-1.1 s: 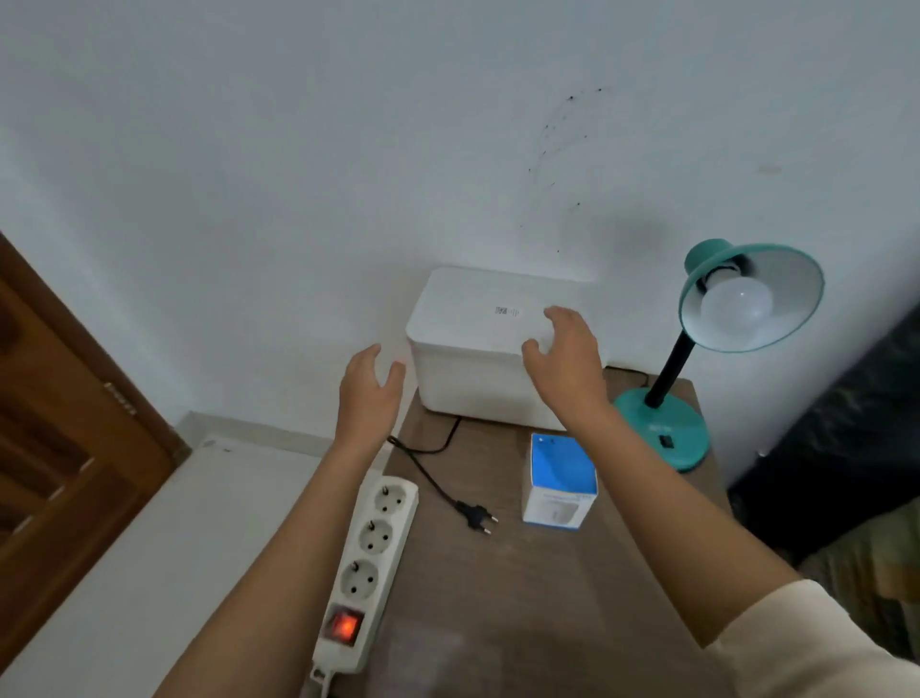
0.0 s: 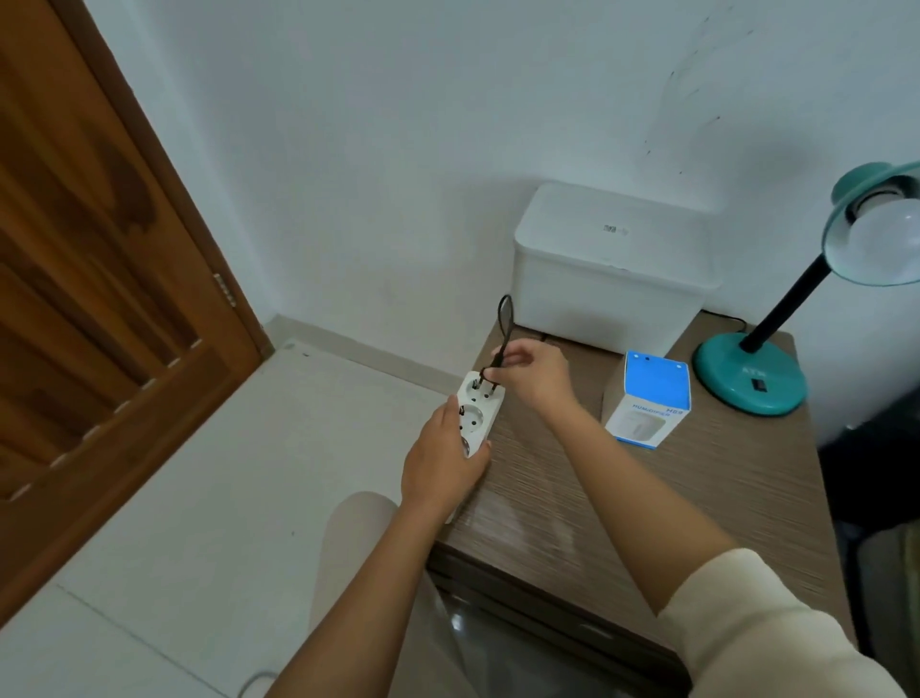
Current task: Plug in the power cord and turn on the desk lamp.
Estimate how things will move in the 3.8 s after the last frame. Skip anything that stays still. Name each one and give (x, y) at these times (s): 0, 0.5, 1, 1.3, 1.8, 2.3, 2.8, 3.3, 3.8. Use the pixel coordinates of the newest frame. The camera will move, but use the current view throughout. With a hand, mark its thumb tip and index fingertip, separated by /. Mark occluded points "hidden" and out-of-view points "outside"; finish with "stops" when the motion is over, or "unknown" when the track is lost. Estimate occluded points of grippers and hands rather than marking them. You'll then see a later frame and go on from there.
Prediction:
black power plug with cord: (493, 366) (479, 387) stops
left hand: (489, 434)/(456, 391) (490, 436)/(458, 392) (487, 436)/(459, 393) (488, 436)/(459, 393) (514, 362)/(490, 338) (784, 360)/(758, 352) (740, 370)/(692, 343) stops
right hand: (484, 375)/(491, 358) (482, 401)/(474, 386) (474, 388)/(477, 378) (475, 391)/(477, 386) (565, 359)/(558, 357) (805, 390)/(798, 392) (770, 376)/(812, 368) (770, 374)/(797, 369) (764, 376)/(799, 368)

